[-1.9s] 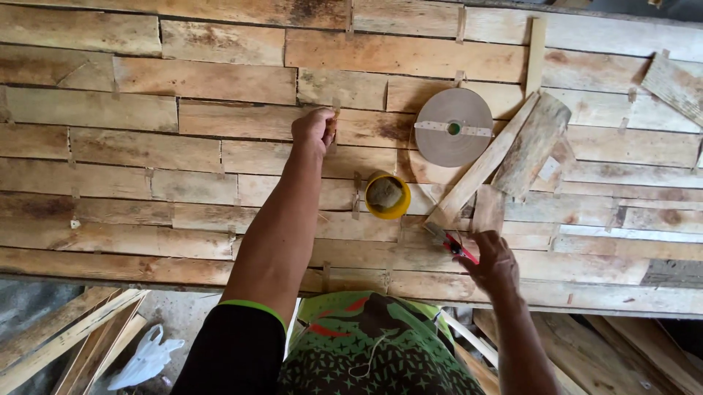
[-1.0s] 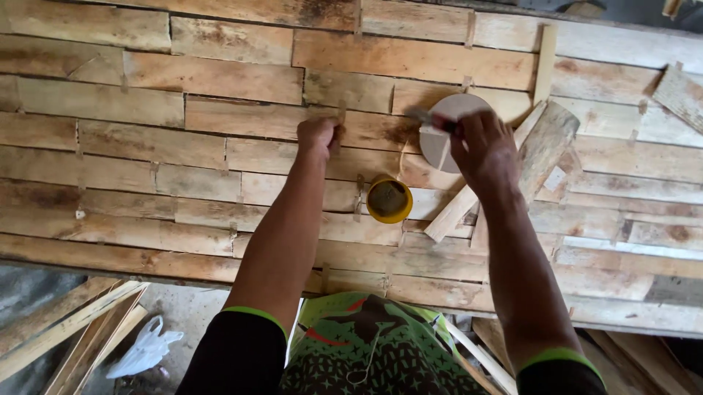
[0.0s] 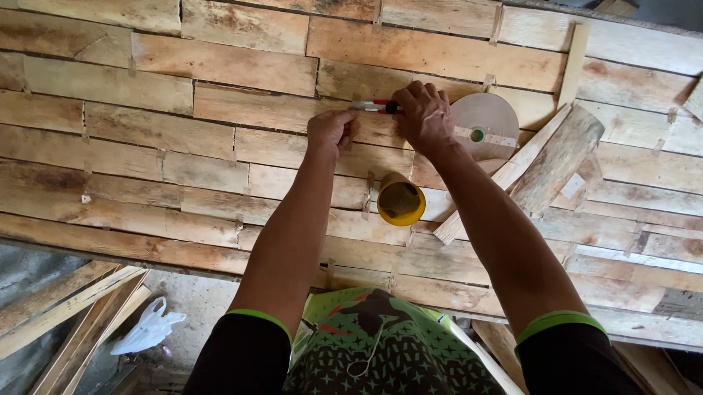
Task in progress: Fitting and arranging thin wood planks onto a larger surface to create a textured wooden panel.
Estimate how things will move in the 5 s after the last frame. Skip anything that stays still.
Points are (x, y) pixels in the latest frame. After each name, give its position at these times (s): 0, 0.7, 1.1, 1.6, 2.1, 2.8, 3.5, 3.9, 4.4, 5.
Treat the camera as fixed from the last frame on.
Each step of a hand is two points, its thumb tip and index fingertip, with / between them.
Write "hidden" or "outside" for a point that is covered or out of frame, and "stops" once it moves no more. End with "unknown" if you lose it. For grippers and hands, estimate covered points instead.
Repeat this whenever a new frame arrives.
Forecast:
red utility knife: (381, 106) (385, 108) (435, 80) (433, 80) (441, 137) stops
small strip of brown paper tape: (354, 116) (356, 116) (333, 128) (336, 154) (324, 158) (309, 141) (316, 71) (322, 62) (317, 62) (314, 60)
left hand: (353, 112)/(351, 115) (352, 109)/(352, 115) (325, 118)/(331, 121) (337, 154)/(338, 153) (323, 163)/(324, 160) (313, 140)/(309, 156) (320, 73)/(322, 89) (316, 71)/(316, 88) (310, 68)/(312, 79) (309, 69)/(305, 82)
right hand: (398, 116)/(396, 100) (400, 116)/(399, 104) (441, 91)/(451, 85) (424, 91)/(426, 87) (322, 162)/(328, 156) (306, 138)/(309, 139) (308, 57)/(314, 51) (338, 51)/(333, 33) (343, 53)/(330, 31) (330, 49)/(326, 35)

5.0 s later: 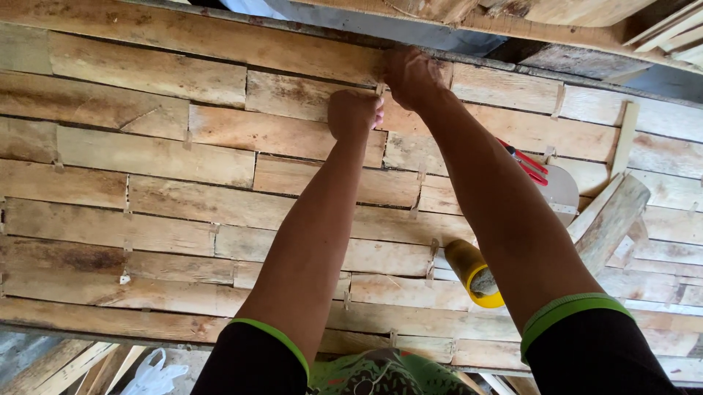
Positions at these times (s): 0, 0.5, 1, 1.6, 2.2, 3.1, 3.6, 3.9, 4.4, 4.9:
small strip of brown paper tape: (380, 90) (381, 89) (381, 84) (390, 80) (394, 81) hidden hidden hidden hidden hidden
left hand: (380, 98)/(377, 110) (381, 98)/(372, 116) (381, 98)/(369, 112) (369, 108)/(352, 86) (371, 107)/(359, 70) (415, 113)/(399, 64) (380, 218)/(362, 180) (354, 320)/(331, 295) (371, 347)/(344, 334) (378, 354)/(347, 339)
right hand: (392, 79)/(388, 66) (392, 68)/(413, 65) (376, 68)/(405, 54) (389, 66)/(412, 53) (386, 117)/(411, 51) (584, 310)/(610, 294) (500, 329)/(499, 322) (527, 330)/(524, 322) (520, 355)/(558, 348) (511, 367)/(555, 351)

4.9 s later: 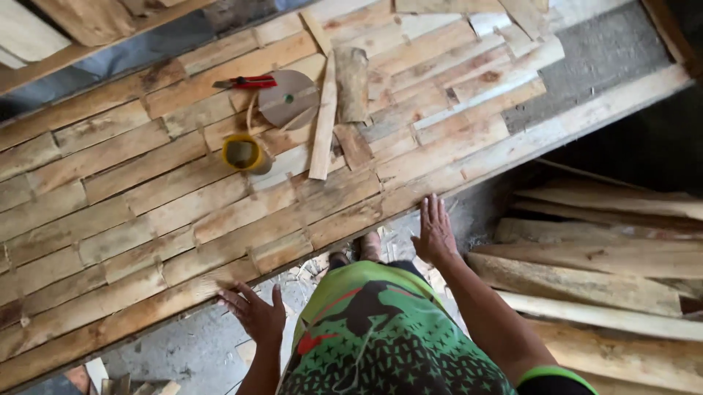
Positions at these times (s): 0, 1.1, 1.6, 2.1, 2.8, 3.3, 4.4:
left hand: (276, 287)/(234, 283) (365, 188)/(361, 190) (376, 180)/(374, 184) (376, 177)/(375, 186) (394, 183)/(387, 186) (435, 165)/(427, 160) (468, 152)/(460, 162)
right hand: (411, 239)/(427, 198) (483, 162)/(481, 153) (500, 170)/(503, 158) (494, 182)/(499, 173) (481, 189)/(485, 178) (491, 154)/(496, 152) (557, 108)/(552, 105)

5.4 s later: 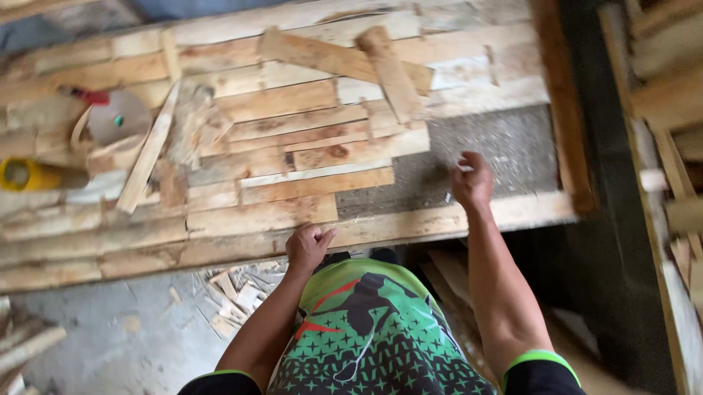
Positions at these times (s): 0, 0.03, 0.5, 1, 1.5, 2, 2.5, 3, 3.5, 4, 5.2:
short tan wood plank: (390, 75) (390, 75) (385, 72) (346, 73) (268, 124) stops
long pale yellow wood plank: (343, 61) (343, 61) (343, 61) (343, 61) (351, 70) (373, 76) (432, 163) (453, 198) (437, 209) (429, 206) (424, 201)
left hand: (335, 232)/(317, 242) (334, 231)/(316, 243) (332, 230)/(312, 246) (335, 230)/(314, 246) (337, 232)/(314, 246) (325, 226)/(319, 241) (343, 211)/(335, 215) (352, 191)/(350, 194) (287, 221)/(284, 205) (341, 243)/(334, 221) (342, 243)/(337, 222)
right hand: (454, 166)/(464, 154) (446, 160)/(456, 147) (391, 123)/(427, 86) (371, 110)/(377, 95) (377, 98)/(381, 60) (398, 89)/(402, 58) (475, 196)/(481, 162) (492, 225)/(500, 188) (475, 220)/(469, 191) (463, 213)/(455, 185) (520, 200)/(524, 198)

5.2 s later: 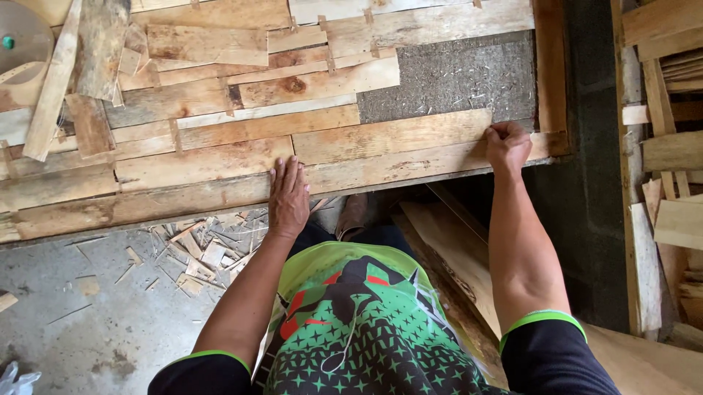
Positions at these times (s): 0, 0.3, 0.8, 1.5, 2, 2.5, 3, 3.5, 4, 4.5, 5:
long pale yellow wood plank: (392, 137) (394, 137) (395, 138) (391, 139) (396, 138) (396, 139) (393, 143) (382, 151) (360, 167) stops
left hand: (307, 185)/(300, 163) (307, 185)/(299, 166) (309, 185)/(297, 165) (308, 186)/(303, 166) (318, 182)/(304, 161) (313, 185)/(299, 164) (304, 181)/(301, 173) (304, 167)/(303, 164) (234, 171)/(239, 172) (166, 176)/(171, 185) (137, 151)/(142, 151)
right hand: (490, 128)/(494, 127) (488, 127)/(491, 125) (488, 129)/(492, 128) (489, 139)/(489, 133) (489, 136)/(491, 129) (480, 138)/(486, 131) (479, 144)/(494, 130) (338, 168)/(333, 162) (329, 186)/(325, 173) (324, 191)/(327, 169) (289, 202)/(294, 201)

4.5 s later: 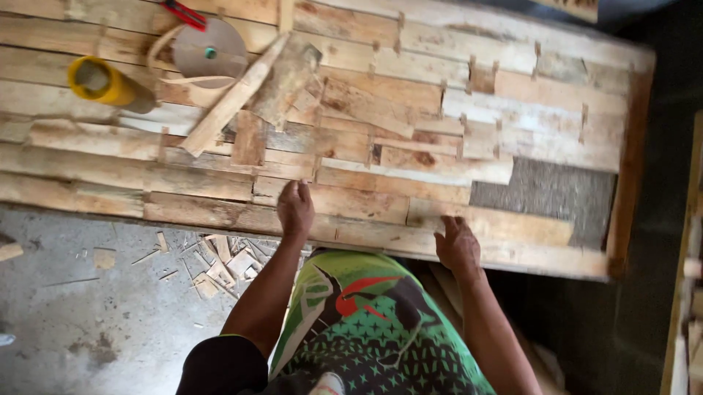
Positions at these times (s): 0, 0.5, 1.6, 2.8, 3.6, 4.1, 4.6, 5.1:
long dark-stained wood plank: hidden hidden hidden outside (374, 107) (353, 123) (394, 173) (363, 175)
left hand: (303, 180)/(302, 190) (295, 153)/(296, 154) outside outside (357, 131)/(360, 129) (347, 135)/(343, 134) (319, 192)/(318, 184) (292, 196)/(291, 196)
right hand: (436, 233)/(442, 216) (408, 235)/(410, 235) (399, 245)/(405, 242) (400, 237)/(404, 232) (392, 207)/(384, 211) (407, 205)/(406, 188) (453, 188)/(447, 191) (388, 193)/(386, 211)

